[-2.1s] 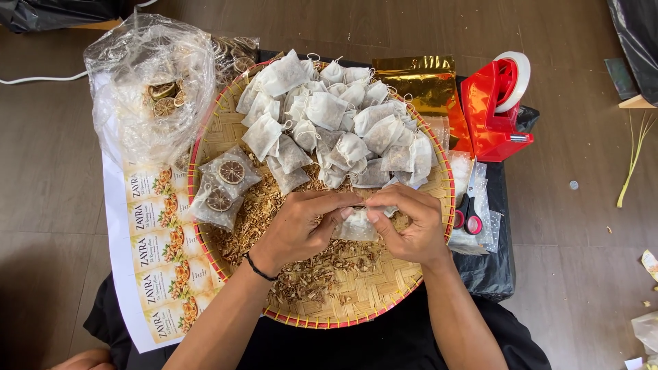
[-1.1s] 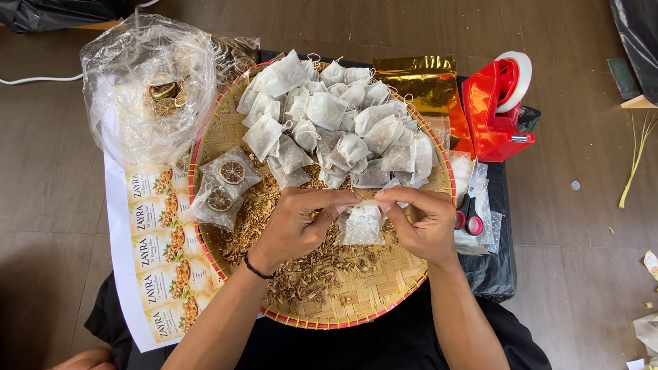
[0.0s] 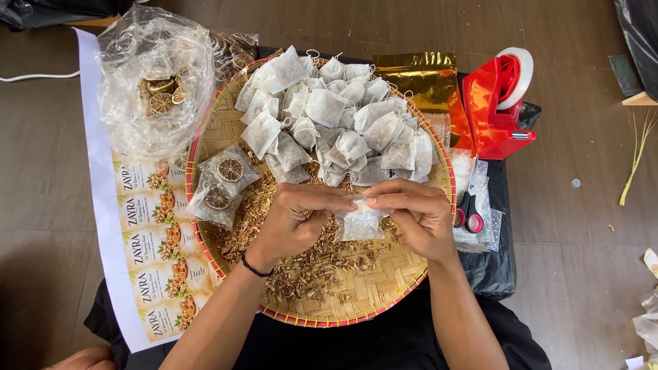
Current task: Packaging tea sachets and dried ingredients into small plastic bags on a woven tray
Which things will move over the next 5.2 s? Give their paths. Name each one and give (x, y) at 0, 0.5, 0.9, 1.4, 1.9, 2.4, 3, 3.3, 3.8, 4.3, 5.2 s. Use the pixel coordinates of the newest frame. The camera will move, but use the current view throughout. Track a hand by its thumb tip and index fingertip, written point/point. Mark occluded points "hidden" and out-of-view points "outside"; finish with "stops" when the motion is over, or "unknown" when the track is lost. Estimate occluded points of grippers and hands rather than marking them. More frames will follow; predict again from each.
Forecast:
small clear plastic bag with tea sachet: (362, 219) (362, 217) (363, 211) (360, 210) (360, 211) (361, 218) (357, 207) (355, 203) (357, 205) (361, 208) (367, 211)
left hand: (316, 205)/(354, 204) (321, 210)/(358, 211) (345, 210)/(355, 180) (345, 199)/(348, 202) (345, 206)/(351, 199) (345, 214)/(368, 200) (340, 203)/(362, 196) (339, 200)/(357, 195) (341, 203)/(361, 196) (344, 206)/(367, 197) (342, 223)/(372, 203)
right hand: (383, 204)/(371, 209) (369, 207)/(372, 204) (368, 207)/(372, 196) (371, 203)/(373, 199) (369, 205)/(370, 206) (366, 210)/(368, 209) (372, 208)/(363, 197) (372, 206)/(363, 186) (372, 211)/(363, 197) (368, 200)/(365, 197) (527, 124)/(515, 132)

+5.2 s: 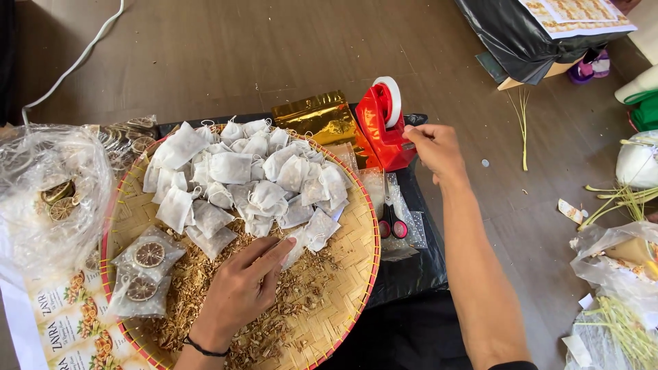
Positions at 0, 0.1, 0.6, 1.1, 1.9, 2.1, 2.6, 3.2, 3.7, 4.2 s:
small clear plastic bag with tea sachet: (292, 248) (294, 246) (291, 247) (289, 244) (290, 246) (290, 245) (292, 253) (287, 276) (284, 278) (279, 273)
small piece of white tape: hidden hidden hidden hidden (424, 168) (411, 175) (368, 199) (290, 243) hidden hidden
left hand: (274, 266)/(293, 240) (275, 265)/(293, 239) (276, 262)/(294, 239) (275, 260)/(291, 237) (277, 262)/(293, 239) (277, 262)/(293, 239) (279, 265)/(294, 237) (275, 275)/(278, 261) (275, 272)/(280, 261) (266, 263)/(284, 261)
right hand: (410, 131)/(405, 139) (405, 128)/(403, 141) (419, 130)/(420, 139) (421, 147)/(419, 156) (416, 151)/(416, 155) (415, 151)/(414, 155) (411, 159)/(409, 169) (294, 292)/(304, 285) (294, 283)/(300, 283) (291, 270)/(286, 276)

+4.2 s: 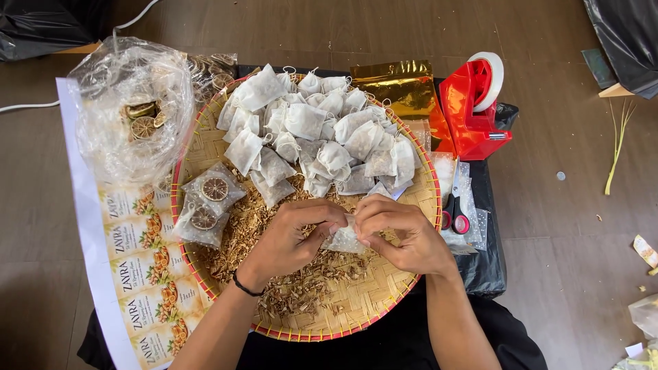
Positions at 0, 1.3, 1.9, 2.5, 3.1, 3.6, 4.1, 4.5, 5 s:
small clear plastic bag with tea sachet: (344, 236) (342, 238) (341, 238) (341, 242) (339, 248) (337, 251) (336, 251) (336, 248) (338, 243)
small piece of white tape: hidden hidden hidden (355, 224) hidden hidden hidden hidden (347, 236)
left hand: (330, 224)/(352, 227) (327, 220)/(348, 223) (330, 222)/(348, 225) (331, 227)/(348, 230) (326, 230)/(339, 238) (338, 239)/(340, 243) (339, 238)/(345, 244) (339, 234)/(347, 241) (335, 228)/(343, 235)
right hand: (357, 237)/(354, 242) (365, 230)/(356, 235) (363, 231)/(354, 238) (364, 232)/(353, 233) (365, 234)/(357, 246) (367, 258)/(353, 255) (366, 268)/(354, 258) (373, 267)/(357, 254) (356, 239)/(364, 245)

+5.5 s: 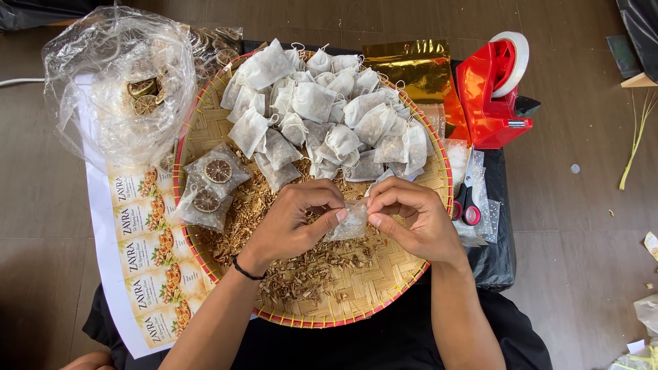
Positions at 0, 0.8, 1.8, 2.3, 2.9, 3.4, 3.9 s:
small clear plastic bag with tea sachet: (349, 222) (352, 209) (351, 205) stops
left hand: (339, 212)/(350, 217) (338, 202)/(345, 207) (338, 202)/(343, 205) (338, 202)/(345, 204) (335, 203)/(341, 210) stops

